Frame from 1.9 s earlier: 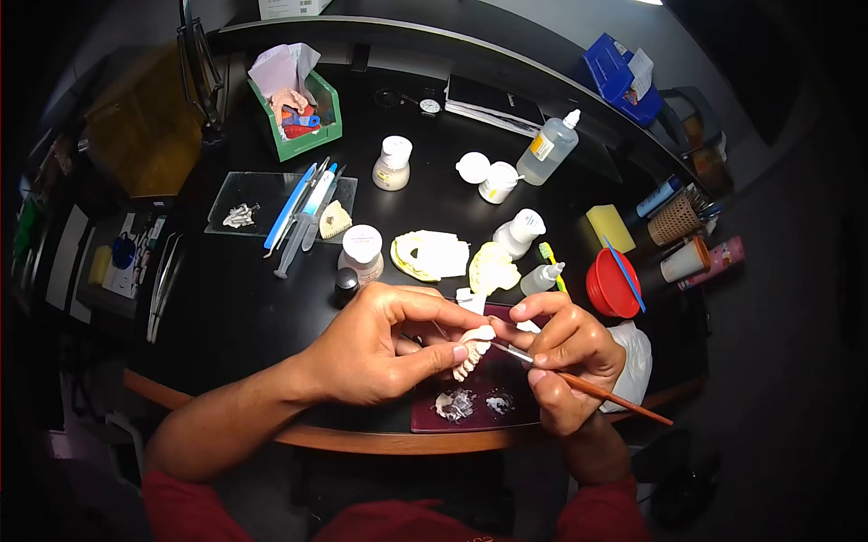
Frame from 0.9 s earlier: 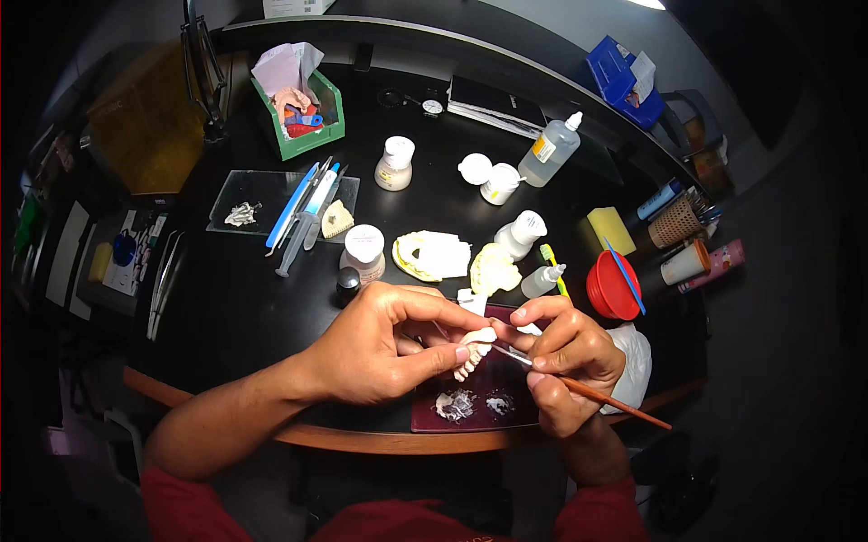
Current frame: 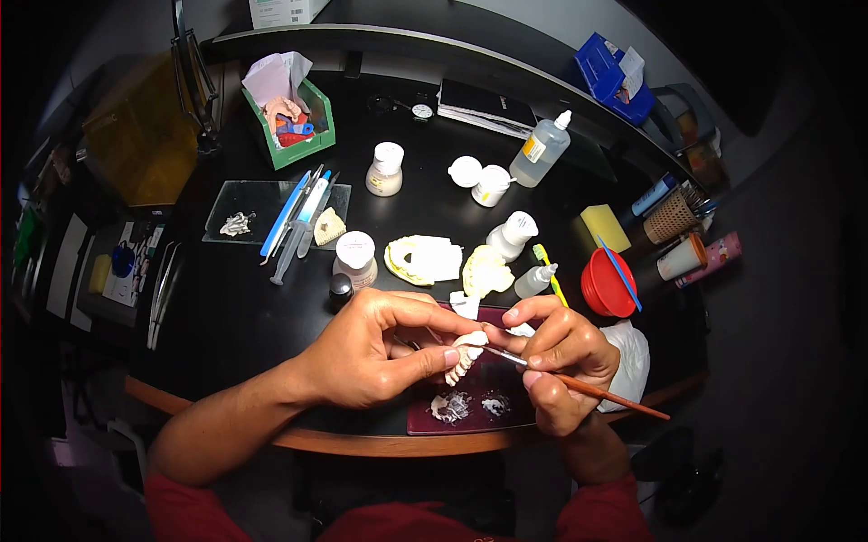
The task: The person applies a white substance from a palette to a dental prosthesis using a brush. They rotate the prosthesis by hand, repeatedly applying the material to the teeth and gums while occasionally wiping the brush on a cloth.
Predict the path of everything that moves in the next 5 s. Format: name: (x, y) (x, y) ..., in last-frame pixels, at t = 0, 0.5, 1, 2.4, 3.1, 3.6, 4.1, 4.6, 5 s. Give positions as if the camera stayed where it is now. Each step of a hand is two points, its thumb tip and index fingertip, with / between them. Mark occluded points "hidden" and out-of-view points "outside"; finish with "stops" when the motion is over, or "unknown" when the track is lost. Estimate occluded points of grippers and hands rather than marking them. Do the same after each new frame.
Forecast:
wooden-handled fine brush: (576, 385) (575, 384) (575, 385) (625, 381) (581, 362) (581, 351) stops
left hand: (453, 359)/(477, 334) (453, 362)/(477, 334) (451, 361)/(475, 338) (451, 346)/(470, 314) (447, 349)/(465, 324) stops
right hand: (526, 367)/(530, 366) (523, 368)/(529, 367) (524, 368)/(529, 367) (577, 380)/(584, 362) (537, 348)/(542, 346) (534, 343)/(542, 340) stops

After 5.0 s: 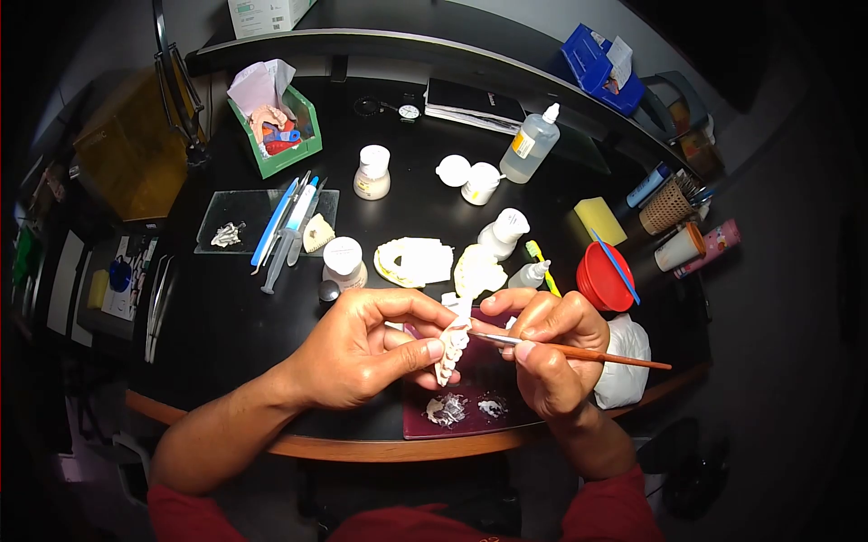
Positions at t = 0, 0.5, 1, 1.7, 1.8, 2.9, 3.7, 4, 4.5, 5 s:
white dental prosthesis model: (453, 348) (454, 349) (453, 350) (454, 349) (454, 351) (451, 350) (448, 328) (448, 329) (452, 340) (472, 355)
wooden-handled fine brush: (571, 351) (573, 355) (571, 362) (569, 378) (567, 384) (560, 384) (549, 459) (549, 457) (557, 445) (550, 401)
left hand: (439, 346)/(458, 326) (440, 347)/(457, 325) (442, 352)/(455, 328) (441, 352)/(455, 328) (439, 353)/(453, 329) (437, 345)/(458, 327) (436, 332)/(443, 290) (437, 335)/(446, 294) (438, 351)/(444, 316) (448, 375)/(457, 339)
right hand: (523, 343)/(534, 339) (523, 346)/(537, 341) (518, 353)/(529, 349) (515, 361)/(526, 358) (514, 363)/(526, 363) (504, 361)/(519, 357) (513, 436)/(527, 436) (510, 431)/(522, 432) (526, 424)/(541, 418) (487, 371)/(512, 354)

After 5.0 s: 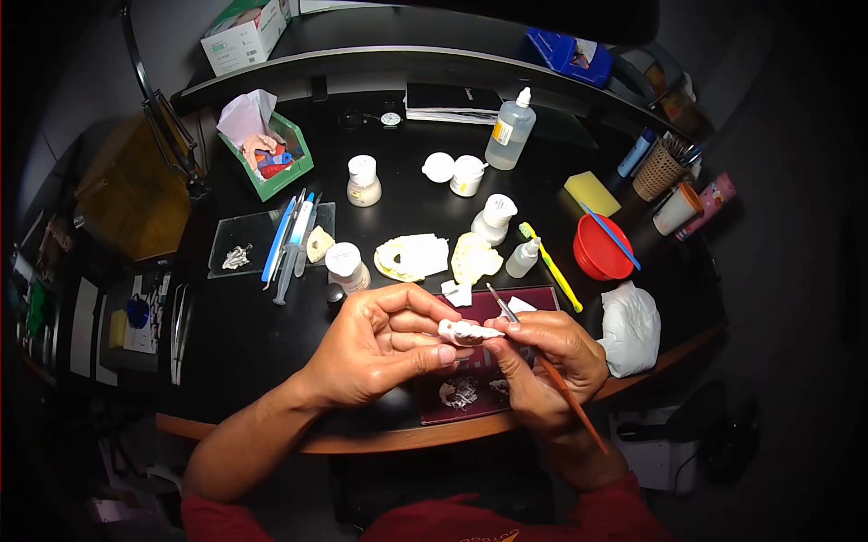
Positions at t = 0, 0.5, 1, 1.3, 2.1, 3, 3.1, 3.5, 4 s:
white dental prosthesis model: (468, 332) (470, 339) (454, 328) (447, 317) (451, 306) (475, 347) (473, 355) (467, 350) (465, 351)
wooden-handled fine brush: (548, 367) (552, 349) (538, 372) (532, 389) (533, 354) (544, 351) (540, 356) (554, 365) (554, 379)
left hand: (448, 354)/(454, 320) (447, 376)/(464, 306) (452, 371)/(458, 298) (451, 362)/(443, 291) (443, 326)/(429, 288) (460, 384)/(467, 327) (461, 395)/(473, 316) (454, 392)/(475, 318) (452, 393)/(478, 318)
right hand: (484, 346)/(504, 326) (486, 338)/(507, 316) (525, 362)/(513, 344) (503, 369)/(505, 349) (473, 330)/(488, 314) (493, 329)/(503, 314) (489, 332)/(501, 316) (528, 349)/(530, 330) (510, 362)/(515, 352)

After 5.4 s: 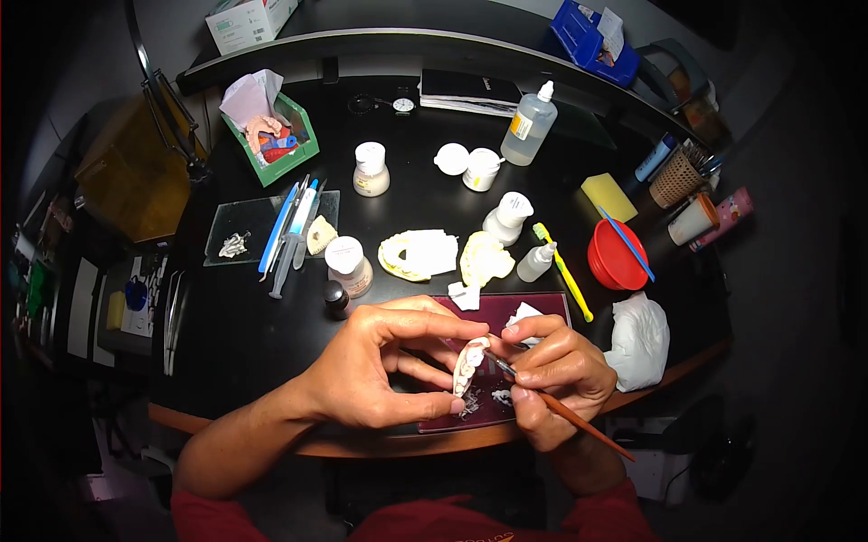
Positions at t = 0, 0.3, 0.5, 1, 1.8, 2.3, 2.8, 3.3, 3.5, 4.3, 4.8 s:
white dental prosthesis model: (469, 366) (469, 366) (469, 366) (469, 366) (464, 357) (466, 355) (456, 343) (458, 345) (459, 345) (463, 357) (464, 359)
wooden-handled fine brush: (557, 405) (557, 405) (558, 407) (558, 406) (653, 258) (700, 372) (571, 443) (570, 442) (569, 442) (563, 399) (555, 403)
right hand: (513, 381)/(521, 378) (512, 382)/(521, 381) (514, 382)/(523, 381) (514, 382)/(522, 382) (628, 257)/(628, 258) (671, 348)/(675, 349) (535, 422)/(540, 418) (533, 421)/(540, 415) (531, 419)/(538, 414) (520, 377)/(525, 362) (513, 378)/(517, 367)

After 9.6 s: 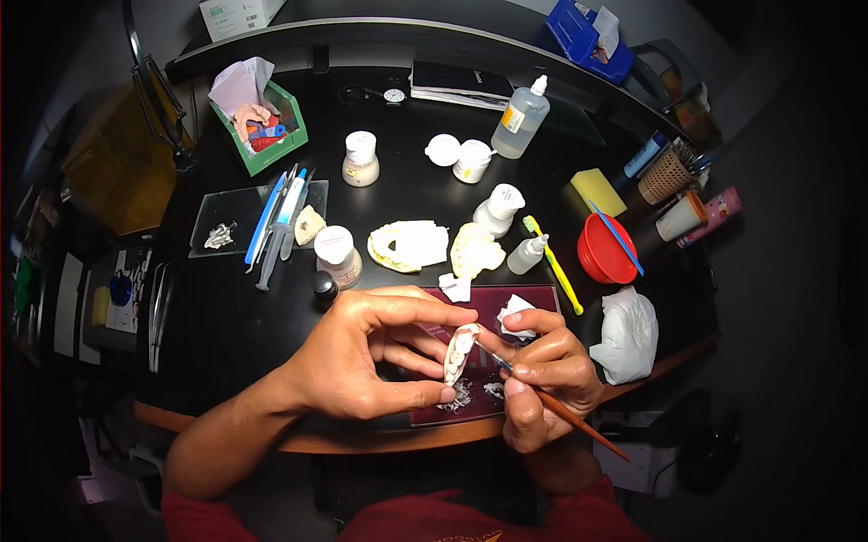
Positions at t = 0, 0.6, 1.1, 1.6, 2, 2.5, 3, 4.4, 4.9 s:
wooden-handled fine brush: (551, 401) (541, 412) (548, 418) (547, 419) (588, 402) (570, 436) (565, 433) (540, 432) (543, 423)
left hand: (444, 397)/(472, 316) (431, 395)/(470, 321) (434, 389)/(472, 323) (434, 389)/(471, 324) (437, 390)/(465, 313) (442, 386)/(457, 309) (448, 387)/(457, 312) (458, 386)/(444, 321) (459, 390)/(454, 315)
right hand: (509, 377)/(518, 369) (495, 380)/(508, 375) (494, 382)/(508, 380) (492, 380)/(504, 379) (550, 378)/(564, 370) (527, 416)/(534, 414) (522, 411)/(529, 409) (491, 393)/(506, 384) (499, 390)/(513, 383)

